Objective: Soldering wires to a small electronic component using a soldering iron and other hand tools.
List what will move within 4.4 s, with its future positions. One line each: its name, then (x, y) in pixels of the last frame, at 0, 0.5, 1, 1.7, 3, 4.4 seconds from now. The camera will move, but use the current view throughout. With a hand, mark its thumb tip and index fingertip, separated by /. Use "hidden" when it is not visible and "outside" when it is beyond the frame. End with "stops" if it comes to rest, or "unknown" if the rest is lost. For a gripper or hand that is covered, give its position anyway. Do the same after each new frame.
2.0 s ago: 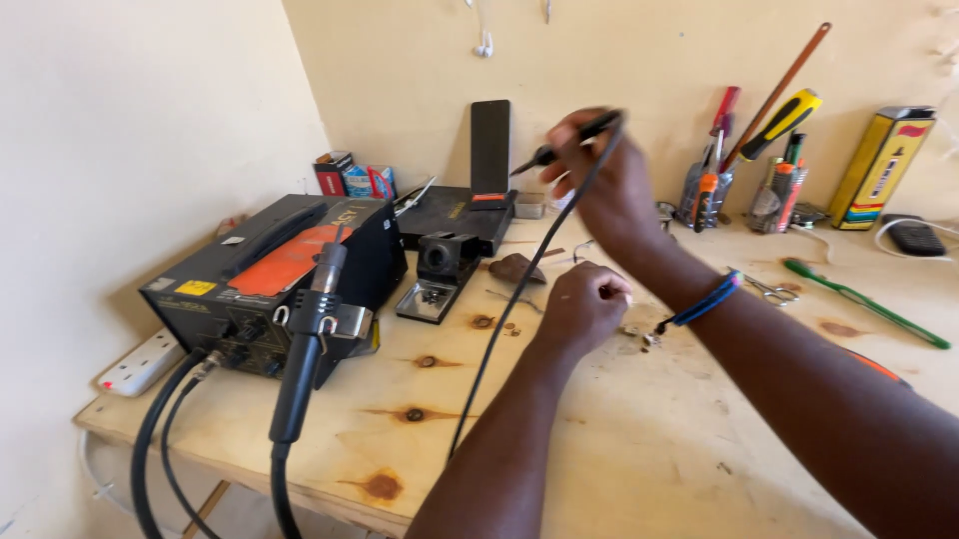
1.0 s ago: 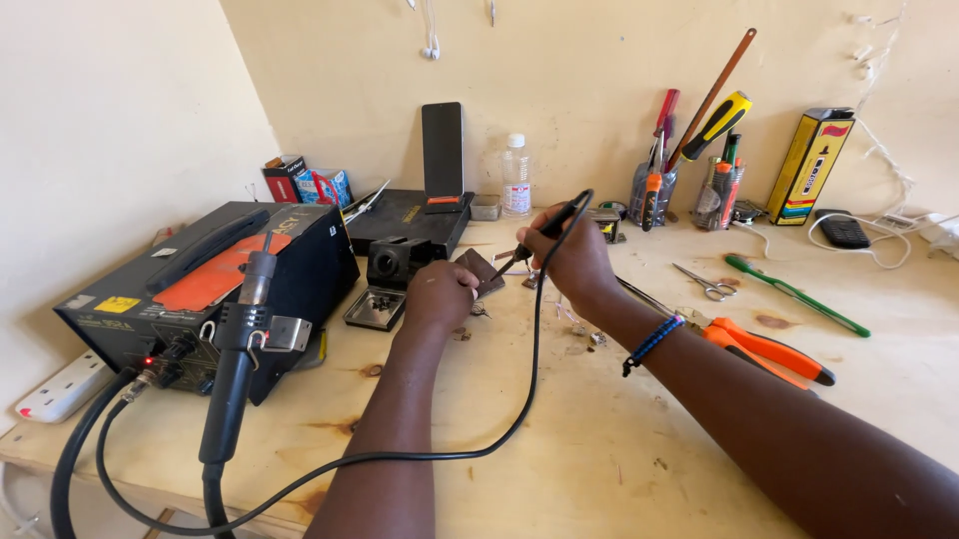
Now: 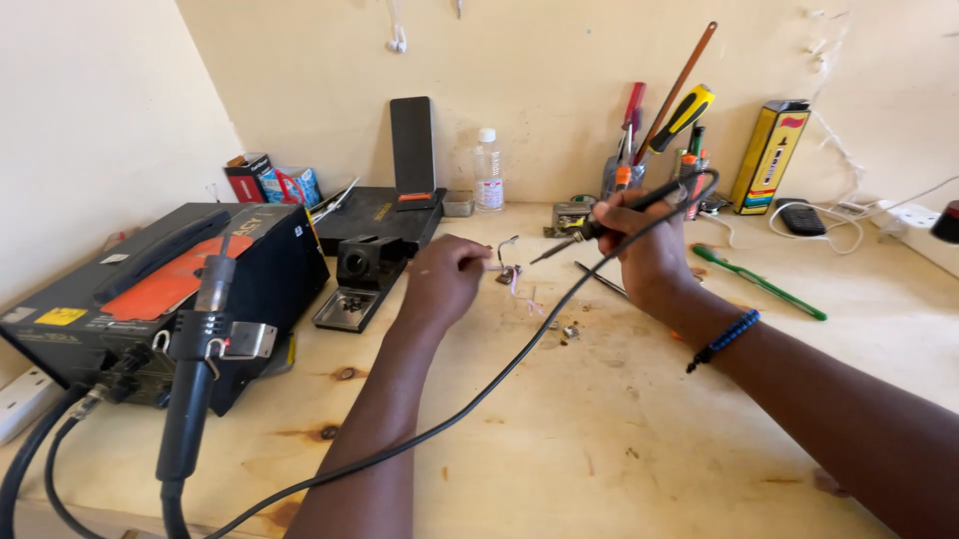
black soldering iron: (617, 219) (627, 265) (626, 255) (611, 255) (605, 263) (605, 264)
small component with thin pink wires: (514, 280) (537, 306) (532, 295) stops
left hand: (484, 260)/(492, 255) (535, 316)/(540, 303) (526, 301)/(534, 296) (522, 300)/(525, 300) stops
right hand: (596, 208)/(603, 211) (615, 255)/(619, 251) (608, 249)/(613, 245) (585, 252)/(591, 248) (576, 266)/(584, 265) (578, 262)/(584, 262)

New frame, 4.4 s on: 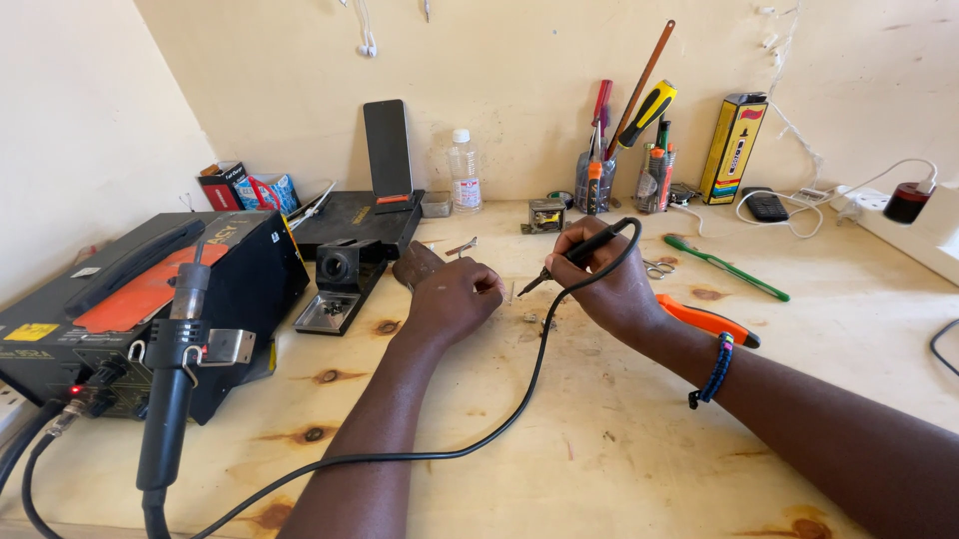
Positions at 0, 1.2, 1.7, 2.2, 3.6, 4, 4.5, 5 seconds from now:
black soldering iron: (574, 256) (576, 254) (576, 255) (581, 251) (303, 261) (318, 276) stops
small metal scissors: (655, 268) (655, 268) (655, 268) (655, 268) hidden hidden (632, 263) (594, 244)
left hand: (500, 291)/(501, 296) (500, 291)/(502, 296) (501, 291)/(503, 295) (498, 291)/(504, 291) (451, 307)/(441, 302) (509, 291)/(505, 285) (500, 273)/(497, 272) (501, 271)/(506, 268)
right hand: (548, 255)/(554, 255) (548, 255)/(556, 254) (548, 253)/(555, 253) (555, 245)/(561, 247) (313, 282)/(303, 265) (486, 214)/(473, 203) (644, 280)/(651, 271) (594, 254)/(582, 242)

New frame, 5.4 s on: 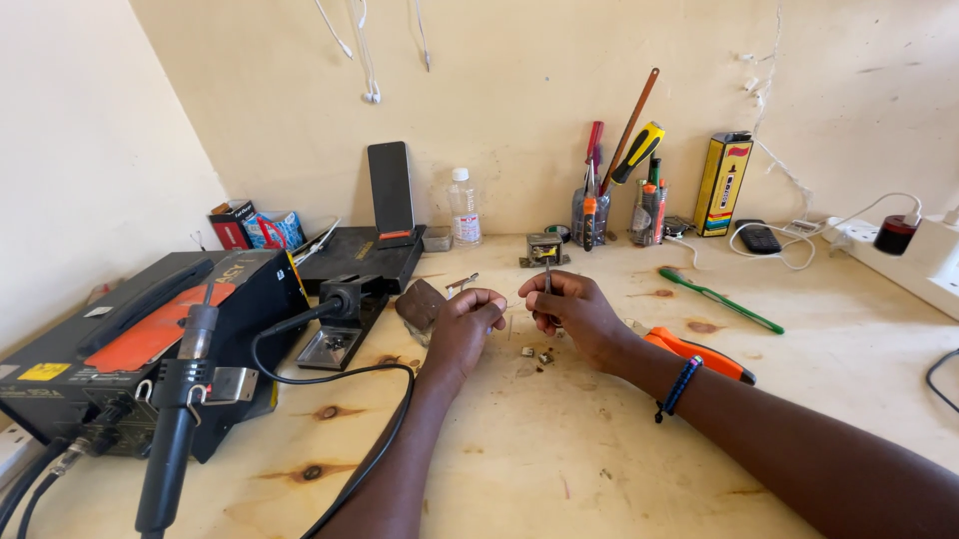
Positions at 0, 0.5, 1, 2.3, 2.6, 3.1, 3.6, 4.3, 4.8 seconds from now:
small metal scissors: (548, 287) (547, 296) (548, 297) (516, 303) (509, 314) (510, 314) (509, 314) (523, 302) (529, 294)
small component with thin pink wires: (508, 310) (507, 316) (513, 317) (492, 307) (479, 301) (484, 300) (486, 301) stops
left hand: (503, 304)/(507, 305) (502, 302)/(508, 304) (510, 311)/(516, 309) (489, 293)/(492, 291) (475, 288)/(479, 286) (483, 296)/(488, 294) (485, 300)/(490, 299) (485, 298)/(491, 293) (485, 292)/(487, 284)
right hand: (531, 300)/(524, 296) (529, 300)/(521, 302) (526, 305)/(522, 303) (523, 330)/(509, 294) (518, 345)/(499, 309) (519, 345)/(500, 307) (521, 344)/(502, 307) (529, 326)/(517, 293) (533, 324)/(523, 294)

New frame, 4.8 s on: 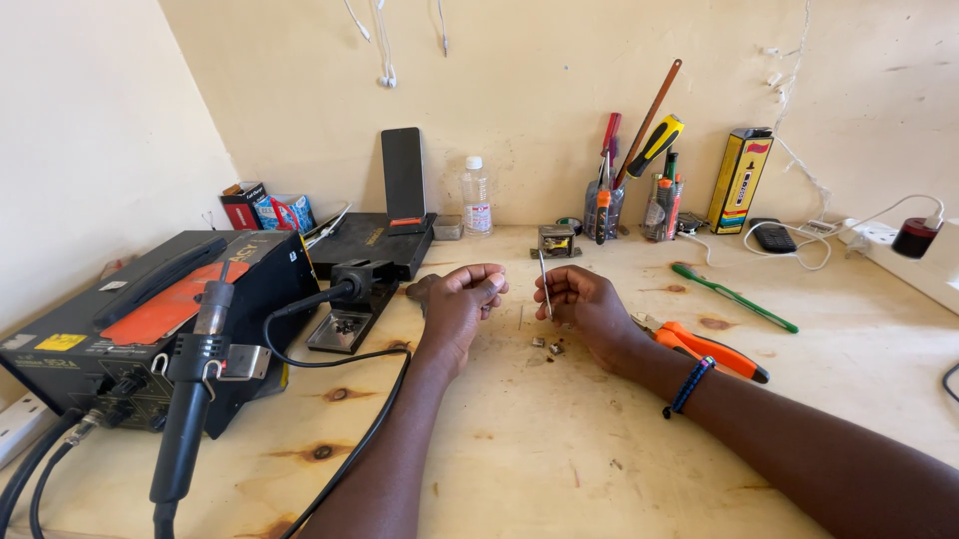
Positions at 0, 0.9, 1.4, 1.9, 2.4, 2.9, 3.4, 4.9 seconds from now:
small metal scissors: (544, 284) (557, 287) (547, 296) (546, 298) (555, 286) (569, 272) (629, 242) (662, 286)
small component with thin pink wires: (508, 289) (521, 299) (520, 293) (526, 293) (517, 290) (523, 289) (520, 296) (503, 340)
left hand: (501, 282)/(503, 273) (520, 290)/(519, 281) (514, 283)/(512, 278) (523, 284)/(521, 276) (509, 280)/(509, 270) (516, 283)/(519, 265) (515, 286)/(522, 275) (489, 321)/(520, 311)
right hand: (547, 315)/(537, 285) (537, 298)/(535, 298) (528, 304)/(528, 294) (534, 295)/(537, 294) (545, 290)/(543, 288) (557, 285)/(554, 287) (634, 263)/(635, 257) (545, 305)/(532, 309)

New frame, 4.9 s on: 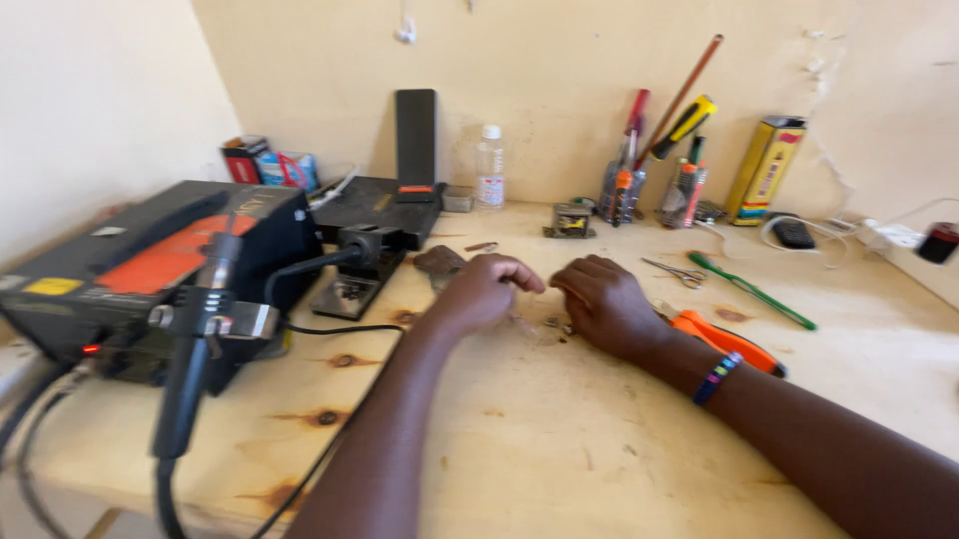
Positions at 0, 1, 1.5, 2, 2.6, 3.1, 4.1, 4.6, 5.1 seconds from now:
black soldering iron: (339, 256) (332, 216) (535, 177) (490, 228) (533, 215) (610, 245) (550, 285) (597, 266) (578, 269)
small component with thin pink wires: (520, 317) (516, 299) (515, 291) (515, 291) (515, 291) (515, 291) (515, 291) (547, 302) (539, 301)
small bundle of solder wire: hidden hidden (438, 324) (438, 324) (438, 324) (438, 324) (473, 290) hidden hidden
left hand: (507, 297)/(539, 289) (522, 275)/(522, 269) (441, 264)/(446, 262) (451, 279)/(451, 275) (442, 270)/(434, 271) (431, 279)/(420, 281) (477, 265)/(479, 260) (541, 309)/(545, 295) (537, 297)/(532, 294)
right hand: (566, 285)/(553, 288) (320, 224)/(327, 218) (524, 167)/(518, 179) (479, 217)/(487, 219) (524, 206)/(527, 210) (590, 247)/(596, 224) (541, 324)/(530, 283) (556, 294)/(571, 254) (553, 312)/(552, 265)

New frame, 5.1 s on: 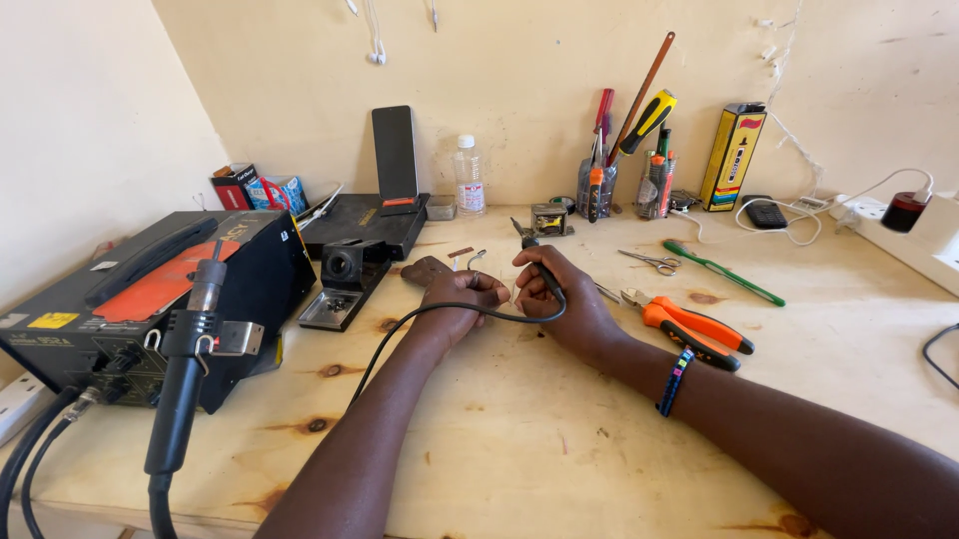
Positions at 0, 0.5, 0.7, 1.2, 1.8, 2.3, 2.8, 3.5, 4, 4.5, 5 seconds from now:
black soldering iron: (539, 264) (536, 269) (531, 266) (523, 264) (524, 268) (621, 205) (579, 249) (546, 247) (539, 252) (536, 249) (615, 236)
small component with thin pink wires: (509, 298) (498, 291) (495, 287) (492, 278) (489, 275) (493, 290) (493, 290) (497, 282) (497, 287) (500, 286) (491, 283)
small bundle of solder wire: hidden hidden hidden hidden (458, 337) (440, 269) (459, 271) (458, 261) (469, 266) (474, 269) (468, 275)
left hand: (507, 294)/(503, 292) (499, 298)/(501, 294) (484, 290)/(495, 287) (502, 292)/(506, 294) (501, 296)/(496, 293) (443, 242)/(460, 241) (470, 259)/(474, 253) (485, 275)/(482, 265) (492, 288)/(495, 276) (499, 291)/(501, 293) (488, 300)/(489, 301)
right hand: (519, 306)/(514, 262) (518, 298)/(512, 266) (503, 307)/(510, 267) (510, 311)/(505, 271) (511, 306)/(506, 269) (616, 187)/(593, 190) (568, 230)/(564, 237) (511, 270)/(517, 234) (505, 294)/(510, 243) (507, 286)/(511, 242) (609, 222)/(591, 223)

